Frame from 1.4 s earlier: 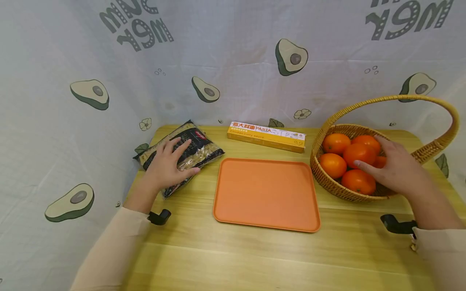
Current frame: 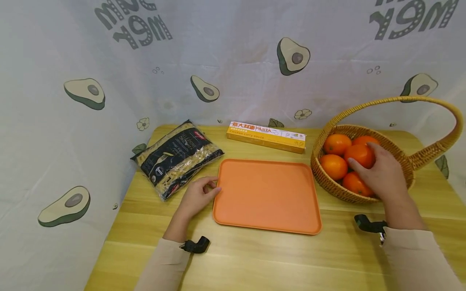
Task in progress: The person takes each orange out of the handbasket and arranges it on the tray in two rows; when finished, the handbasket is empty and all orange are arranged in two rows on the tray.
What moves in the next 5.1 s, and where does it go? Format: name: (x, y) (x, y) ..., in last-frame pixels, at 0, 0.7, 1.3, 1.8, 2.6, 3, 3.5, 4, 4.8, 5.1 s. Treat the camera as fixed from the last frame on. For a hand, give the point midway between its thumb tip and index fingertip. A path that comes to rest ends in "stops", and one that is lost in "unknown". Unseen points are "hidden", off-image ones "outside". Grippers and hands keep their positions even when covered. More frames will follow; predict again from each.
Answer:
orange: (360, 157) (361, 156) (359, 154) (347, 158) (312, 169) (300, 174) (285, 175) (269, 173) (247, 173) (239, 171)
right hand: (371, 150) (371, 150) (370, 149) (359, 154) (319, 169) (304, 172) (291, 169) (274, 167) (251, 170) (243, 170)

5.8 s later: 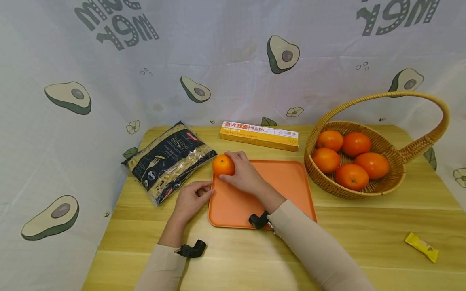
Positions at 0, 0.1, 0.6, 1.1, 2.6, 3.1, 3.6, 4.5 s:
right hand: (230, 165) (229, 164) (230, 163) (234, 162) (318, 154) (343, 149) (338, 154) (332, 157)

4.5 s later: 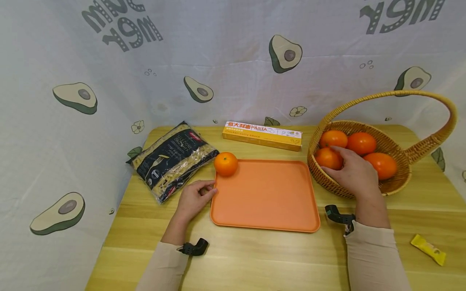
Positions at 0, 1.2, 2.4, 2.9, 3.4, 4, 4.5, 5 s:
orange: (329, 158) (336, 150) (331, 144) (306, 148) (287, 154) (267, 162) (263, 167) (262, 167)
right hand: (335, 157) (350, 147) (347, 144) (319, 148) (299, 155) (278, 164) (274, 167) (274, 166)

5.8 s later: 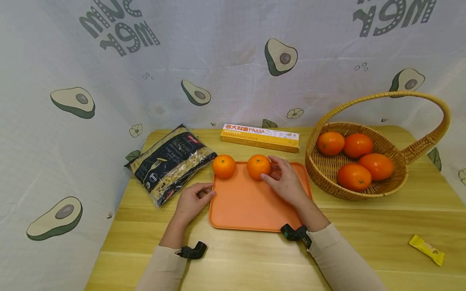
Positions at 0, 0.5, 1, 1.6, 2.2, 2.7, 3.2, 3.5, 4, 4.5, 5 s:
orange: (355, 177) (355, 177) (355, 177) (355, 177) (355, 177) (355, 176) (354, 176) (354, 176) (354, 176) (352, 174) (345, 165)
right hand: (274, 167) (280, 162) (308, 157) (360, 161) (365, 173) (360, 174) (360, 174) (361, 173) (362, 172) (360, 169) (354, 162)

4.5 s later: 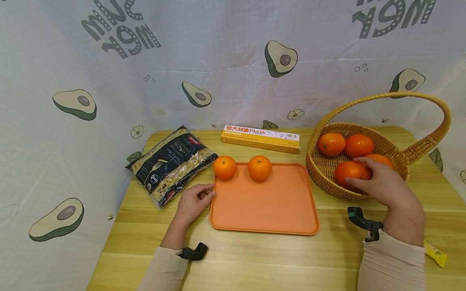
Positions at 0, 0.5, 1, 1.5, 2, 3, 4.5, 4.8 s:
orange: (352, 175) (345, 166) (327, 160) (310, 161) (299, 165) (289, 170) stops
right hand: (361, 170) (354, 163) (337, 159) (318, 161) (305, 164) (296, 165) (302, 163) (304, 162)

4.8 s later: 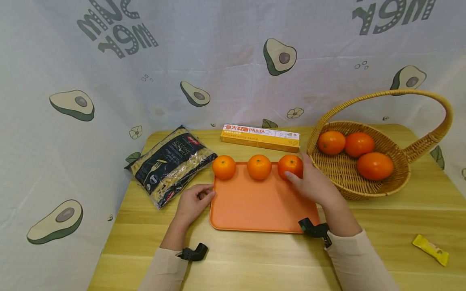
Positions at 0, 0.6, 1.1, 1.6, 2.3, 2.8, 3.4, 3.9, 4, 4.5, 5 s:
orange: (375, 166) (375, 166) (375, 166) (375, 166) (373, 165) (371, 165) (371, 165) (368, 166) (367, 166) (366, 164) (357, 163)
right hand: (304, 161) (319, 156) (358, 152) (376, 153) (376, 159) (376, 161) (378, 162) (379, 162) (378, 161) (376, 159) (371, 157)

